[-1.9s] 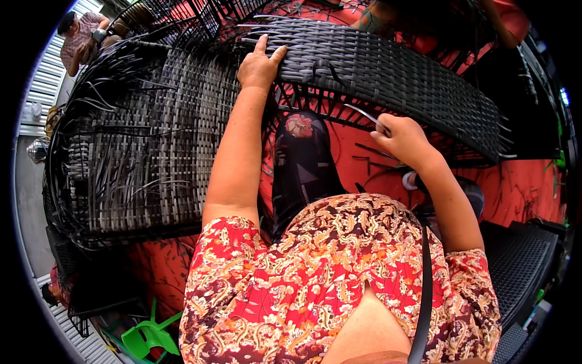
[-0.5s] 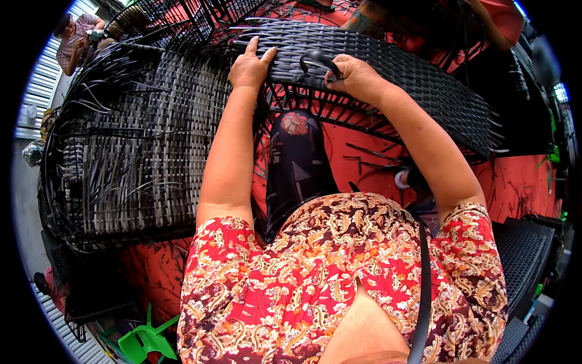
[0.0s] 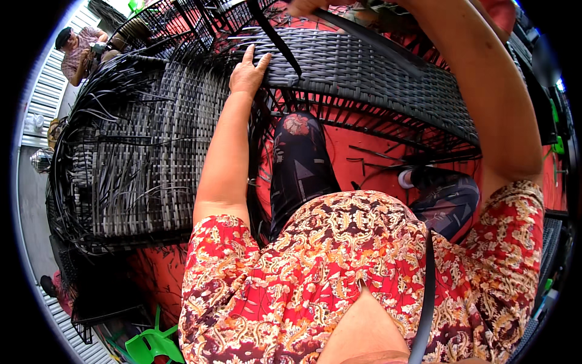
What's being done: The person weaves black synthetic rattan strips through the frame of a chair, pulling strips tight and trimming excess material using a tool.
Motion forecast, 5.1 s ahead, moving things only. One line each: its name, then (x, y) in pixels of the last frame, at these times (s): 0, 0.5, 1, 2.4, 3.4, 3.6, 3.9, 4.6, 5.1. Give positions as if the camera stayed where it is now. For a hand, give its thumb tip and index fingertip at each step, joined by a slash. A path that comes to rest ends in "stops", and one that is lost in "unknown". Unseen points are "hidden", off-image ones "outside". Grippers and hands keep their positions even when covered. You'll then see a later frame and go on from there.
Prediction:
metal weaving knife: (359, 92) (399, 120) (423, 154) (363, 96) (354, 94) stops
black rattan strip: (277, 38) (389, 119) (376, 145) (252, 126) (304, 111) (301, 111) (286, 129) (294, 91) (303, 89)
left hand: (270, 55)/(250, 46) (353, 60)/(356, 60) (322, 122)/(312, 122) (190, 96)/(200, 97) (322, 78)/(318, 83) (314, 80)/(312, 78) (310, 86)/(307, 84) (298, 84)/(298, 84) (310, 77)/(310, 75)
right hand: (307, 11)/(322, 6) (404, 146)/(413, 139) (419, 171)/(419, 169) (363, 96)/(359, 101) (357, 93)/(363, 99) stops

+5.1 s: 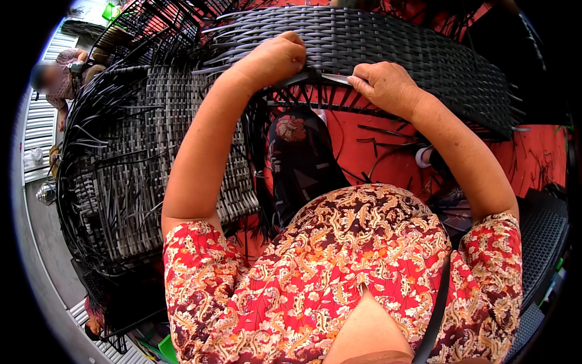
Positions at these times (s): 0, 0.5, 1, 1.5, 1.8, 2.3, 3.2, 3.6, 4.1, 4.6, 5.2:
metal weaving knife: (347, 80) (343, 88) (340, 61) (341, 52) (332, 59) (312, 77) (318, 75) (316, 69) (319, 65) (316, 67) (351, 54)
black rattan strip: (293, 80) (285, 112) (295, 105) (311, 115) (306, 123) (302, 115) (303, 112) (303, 117) (299, 113) (304, 113) (307, 83)
left hand: (299, 67)/(299, 64) (302, 73)/(302, 73) (303, 70)/(308, 68) (319, 69)/(320, 68) (304, 80)/(310, 78) (306, 81)/(305, 64) (310, 79)/(305, 55) (310, 78)/(304, 54) (309, 72)/(311, 61) (310, 72)/(305, 50) (282, 78)/(283, 57)
right hand: (351, 79)/(363, 85) (349, 91)/(359, 91) (336, 76)/(337, 65) (336, 68)/(332, 63) (329, 75)/(324, 71) (321, 90)/(325, 81) (327, 86)/(321, 74) (322, 82)/(323, 71) (321, 73)/(327, 67) (320, 75)/(321, 68) (356, 64)/(361, 62)

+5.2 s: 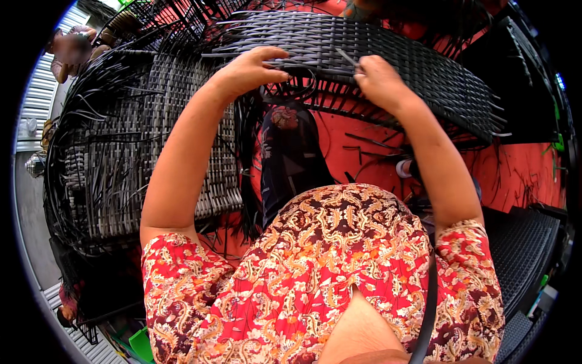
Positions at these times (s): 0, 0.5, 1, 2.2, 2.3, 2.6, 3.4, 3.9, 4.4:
metal weaving knife: (355, 64) (455, 108) (469, 120) (483, 102) (483, 103) (495, 110) (485, 148) (419, 99) (325, 59)
black rattan strip: (309, 86) (363, 86) (370, 88) (377, 82) (378, 82) (381, 82) (385, 96) (390, 86) (314, 67)
left hand: (286, 77)/(289, 59) (271, 71)/(271, 65) (289, 76)/(284, 67) (269, 66)/(278, 61) (270, 67)/(280, 62) (278, 76)/(288, 68) (283, 79)/(285, 78) (289, 71)/(293, 69) (297, 71)/(300, 67)
right hand: (358, 74)/(363, 72) (448, 113)/(452, 115) (457, 126)/(460, 127) (469, 100)/(469, 100) (470, 100)/(470, 100) (480, 104)/(479, 104) (474, 136)/(475, 138) (482, 104)/(484, 99) (323, 75)/(331, 68)

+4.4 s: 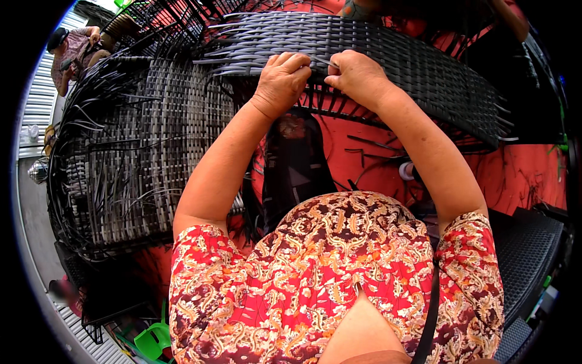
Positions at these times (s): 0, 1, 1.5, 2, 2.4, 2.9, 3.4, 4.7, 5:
metal weaving knife: (331, 65) (359, 108) (360, 87) (409, 112) (448, 173) (435, 186) (411, 182) (372, 147) (381, 142)
black rattan strip: (320, 73) (321, 94) (331, 74) (365, 95) (397, 153) (390, 181) (377, 186) (269, 134) (272, 136)
left hand: (303, 77)/(307, 73) (301, 99)/(314, 92) (286, 72)/(288, 66) (311, 84)/(318, 73) (372, 142)/(374, 131) (377, 187)/(383, 162) (367, 191)/(366, 188) (182, 139)/(192, 141) (191, 141)/(202, 140)
right hand: (329, 81)/(337, 74) (344, 105)/(330, 96) (358, 83)/(351, 76) (401, 126)/(404, 120) (432, 189)/(434, 187) (418, 194)/(418, 188) (382, 192)/(382, 185) (376, 152)/(368, 144) (383, 146)/(376, 144)

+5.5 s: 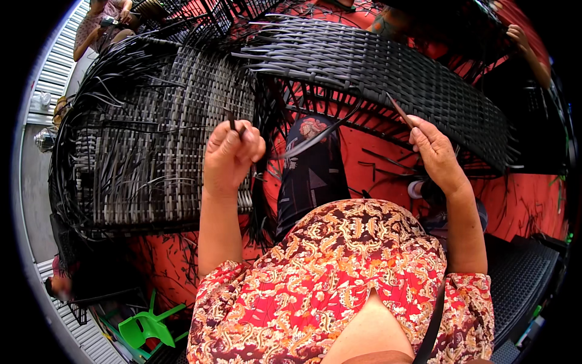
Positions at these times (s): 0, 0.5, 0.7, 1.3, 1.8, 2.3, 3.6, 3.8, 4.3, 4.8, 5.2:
metal weaving knife: (407, 120) (396, 139) (396, 144) (394, 150) (397, 153) (401, 146) (406, 109) (402, 105) (404, 110) stops
black rattan strip: (296, 150) (312, 165) (316, 165) (321, 163) (320, 163) (320, 151) (331, 126) (328, 126) (330, 122) (357, 85) (359, 84)
left hand: (227, 134)/(246, 140) (286, 190)/(299, 192) (297, 199)/(306, 196) (310, 206)/(314, 204) (314, 208)/(316, 207) (309, 185)/(311, 186) (351, 88)/(347, 96) (355, 83)/(349, 91) (357, 91)/(351, 97) (354, 88)/(348, 92) (354, 88)/(347, 92)
right hand: (412, 131)/(404, 123) (400, 150)/(393, 138) (401, 153)/(394, 141) (400, 158)/(392, 146) (402, 158)/(391, 150) (408, 157)/(403, 144) (410, 110)/(410, 104) (405, 107)/(408, 103) (400, 113)/(408, 113) stops

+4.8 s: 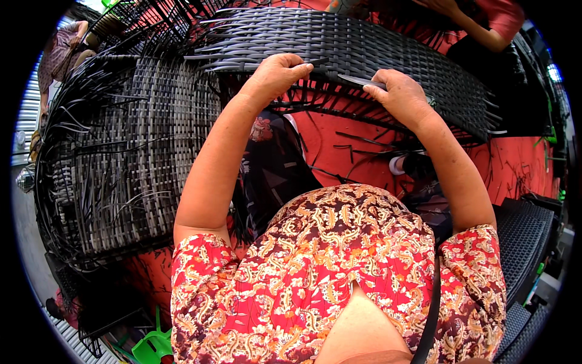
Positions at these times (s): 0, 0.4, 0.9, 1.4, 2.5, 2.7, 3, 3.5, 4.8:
metal weaving knife: (371, 84) (369, 83) (363, 83) (366, 91) (355, 105) (354, 106) (354, 108) (348, 113) (320, 112)
black rattan strip: (315, 64) (317, 63) (256, 80) (241, 95) (299, 147) (298, 147) (306, 150) (302, 147) (279, 140)
left hand: (311, 68)/(306, 73) (311, 68)/(306, 73) (234, 20)/(240, 33) (195, 39)/(198, 35) (308, 93)/(302, 92) (309, 96)/(303, 95) (311, 96)/(306, 97) (311, 93)/(304, 93) (292, 101)/(293, 101)
right hand: (368, 89)/(378, 86) (366, 88)/(375, 85) (359, 88)/(368, 84) (363, 97)/(370, 93) (353, 111)/(362, 107) (354, 113)/(362, 107) (354, 115)/(363, 109) (354, 118)/(356, 116) (321, 123)/(326, 119)

